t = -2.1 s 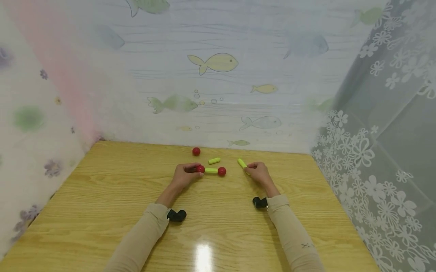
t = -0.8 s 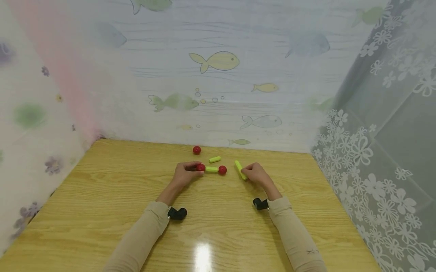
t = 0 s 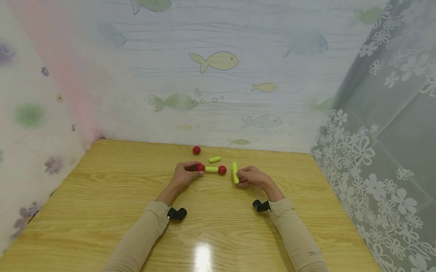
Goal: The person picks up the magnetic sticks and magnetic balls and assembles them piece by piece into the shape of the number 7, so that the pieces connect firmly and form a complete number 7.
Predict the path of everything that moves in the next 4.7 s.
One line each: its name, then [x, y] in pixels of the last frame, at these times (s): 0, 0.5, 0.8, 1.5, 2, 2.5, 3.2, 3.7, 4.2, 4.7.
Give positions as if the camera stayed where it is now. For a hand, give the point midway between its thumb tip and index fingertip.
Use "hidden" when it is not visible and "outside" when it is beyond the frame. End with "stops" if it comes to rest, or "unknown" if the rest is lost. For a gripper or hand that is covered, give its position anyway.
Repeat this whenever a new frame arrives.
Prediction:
long yellow-green magnetic stick: [236, 172] [233, 175] [232, 178] [227, 183] [225, 185] [222, 183] [221, 183] [220, 183] stops
right hand: [234, 174] [232, 173] [230, 175] [226, 182] [222, 183] [220, 182] [219, 182] [218, 181] stops

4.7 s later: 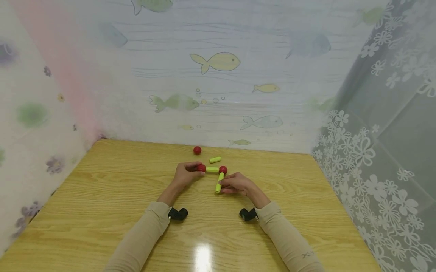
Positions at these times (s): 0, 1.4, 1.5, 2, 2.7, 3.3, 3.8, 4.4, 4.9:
right hand: [217, 182] [218, 183] [219, 183] [222, 183] [230, 175] [230, 169] [228, 164] [224, 161] [220, 159]

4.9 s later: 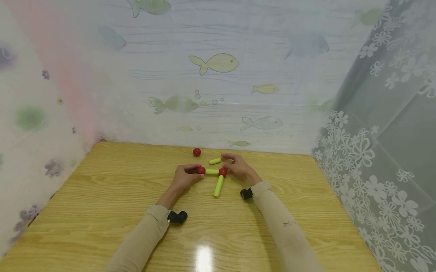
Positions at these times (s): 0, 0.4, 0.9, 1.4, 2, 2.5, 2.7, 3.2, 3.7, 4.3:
short yellow-green magnetic stick: [215, 161] [215, 161] [214, 160] [216, 159] [218, 157] [220, 159] [221, 158] [223, 151] [227, 148] [228, 155]
right hand: [220, 160] [218, 160] [215, 161] [217, 160] [219, 158] [221, 160] [221, 159] [224, 152] [228, 149] [225, 153]

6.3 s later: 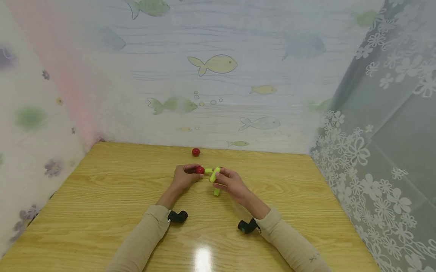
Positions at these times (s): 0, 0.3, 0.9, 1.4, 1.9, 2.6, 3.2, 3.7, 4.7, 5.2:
short yellow-green magnetic stick: [215, 175] [212, 179] [209, 187] [210, 194] [209, 199] [213, 205] [215, 205] [215, 202] stops
right hand: [212, 173] [210, 177] [207, 186] [207, 194] [207, 199] [210, 206] [211, 206] [213, 205] stops

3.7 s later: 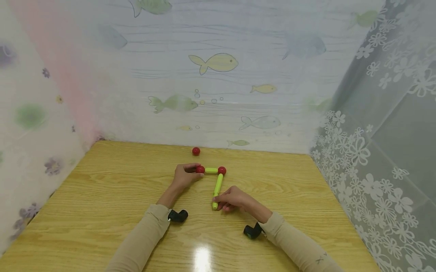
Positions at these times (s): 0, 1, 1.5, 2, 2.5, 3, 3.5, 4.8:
left hand: [200, 170] [200, 170] [201, 170] [201, 168] [200, 166] [199, 166] [197, 165] [191, 152]

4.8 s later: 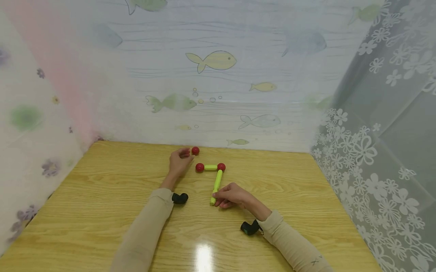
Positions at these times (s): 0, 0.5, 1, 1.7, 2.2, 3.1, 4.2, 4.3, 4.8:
red magnetic ball: [196, 151] [196, 151] [195, 153] [191, 156] [189, 156] [189, 160] [195, 177] [197, 179] [198, 188]
left hand: [190, 152] [191, 151] [196, 151] [192, 156] [190, 155] [190, 159] [197, 177] [198, 179] [199, 188]

